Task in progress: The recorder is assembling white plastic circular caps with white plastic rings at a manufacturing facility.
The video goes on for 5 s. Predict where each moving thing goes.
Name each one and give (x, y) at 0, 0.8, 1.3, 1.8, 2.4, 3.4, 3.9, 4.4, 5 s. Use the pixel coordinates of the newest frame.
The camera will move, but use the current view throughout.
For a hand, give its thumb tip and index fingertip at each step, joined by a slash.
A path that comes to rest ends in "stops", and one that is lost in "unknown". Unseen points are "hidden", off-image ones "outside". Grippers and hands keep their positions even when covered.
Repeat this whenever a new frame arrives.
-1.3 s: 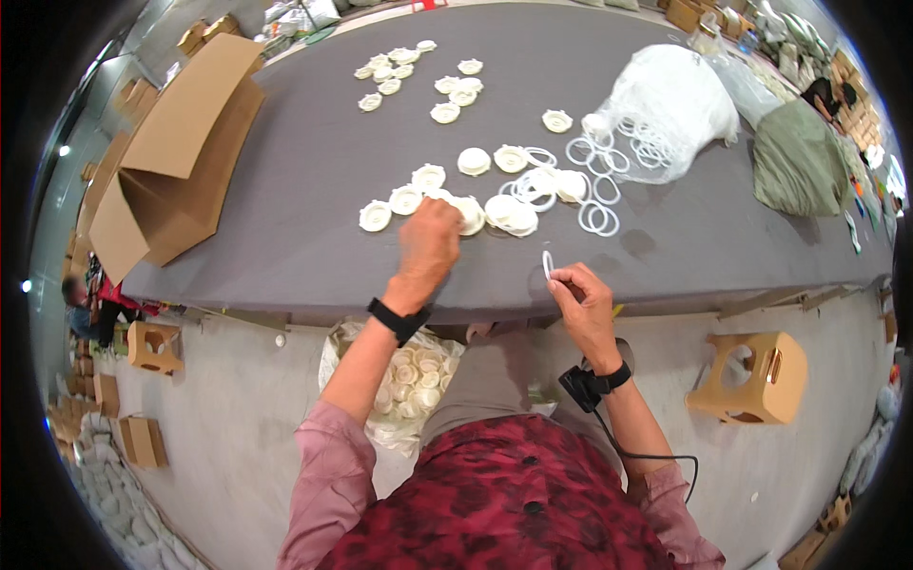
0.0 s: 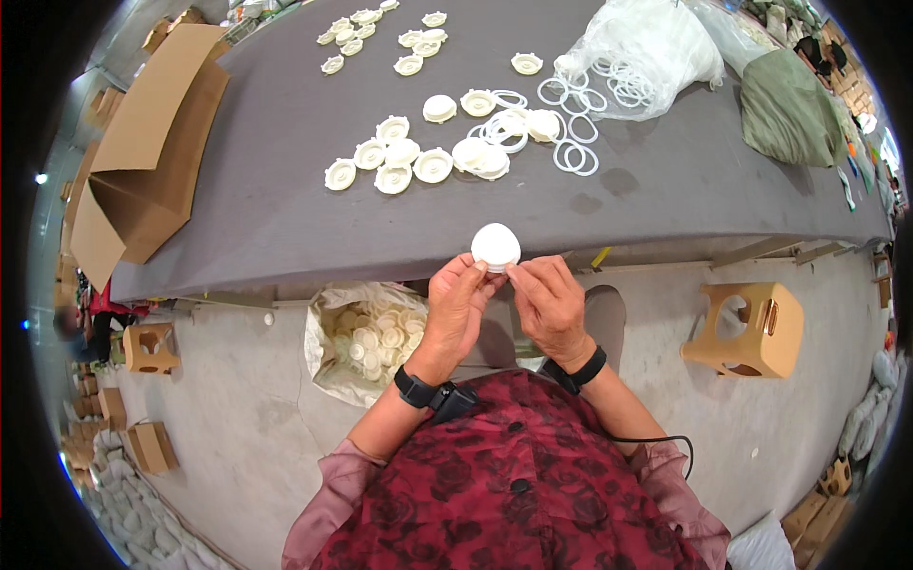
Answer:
white plastic cap: (495, 245) (504, 276) (513, 312) (506, 285) (503, 273) (489, 335) (505, 277) (499, 288) (492, 325)
thin white plastic ring: (496, 256) (504, 280) (513, 314) (506, 287) (503, 277) (489, 336) (505, 280) (499, 291) (492, 327)
left hand: (481, 262)/(490, 255) (491, 295)/(497, 283) (496, 328)/(501, 316) (492, 303)/(502, 276) (502, 296)/(494, 262) (481, 324)/(490, 308) (503, 304)/(501, 283) (483, 302)/(480, 278) (470, 326)/(485, 304)
right hand: (519, 283)/(515, 269) (534, 277)/(529, 260) (530, 294)/(520, 287) (525, 294)/(511, 288) (521, 289)/(516, 281) (512, 328)/(500, 316) (529, 286)/(521, 277) (520, 294)/(519, 273) (514, 311)/(508, 308)

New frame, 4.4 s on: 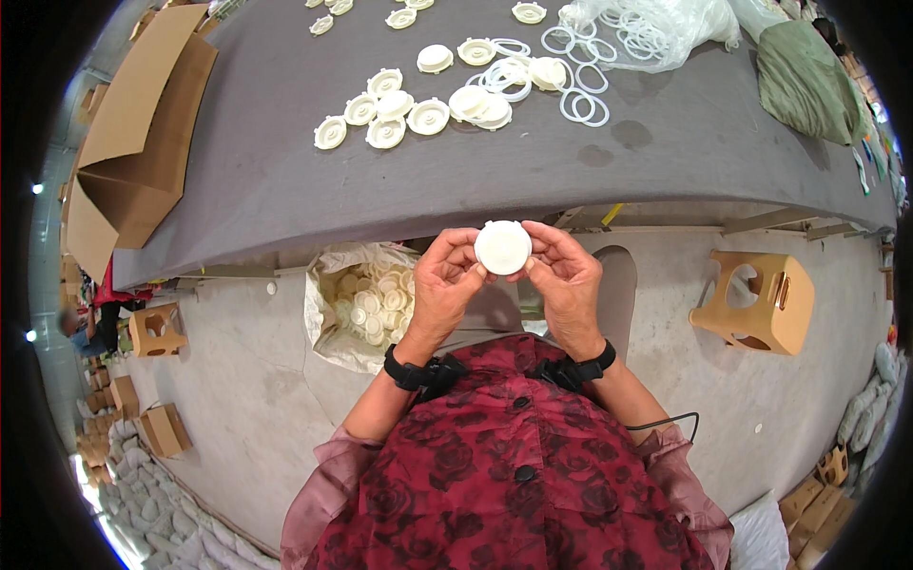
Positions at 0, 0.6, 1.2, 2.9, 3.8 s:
white plastic cap: (502, 247) (495, 288) (491, 259) hidden hidden
thin white plastic ring: (502, 249) (495, 289) (491, 262) hidden hidden
white plastic cap: (469, 103) (469, 103) (469, 103) (474, 112) (507, 207)
thin white plastic ring: hidden hidden hidden (524, 136) (524, 172)
left hand: (484, 262)/(481, 235) (471, 289)/(487, 264) (471, 259)/(485, 243) (481, 138)/(476, 111) (520, 218)/(510, 187)
right hand: (525, 253)/(524, 229) (518, 272)/(512, 269) (500, 276)/(489, 251) (544, 136)/(547, 138) (553, 179)/(554, 169)

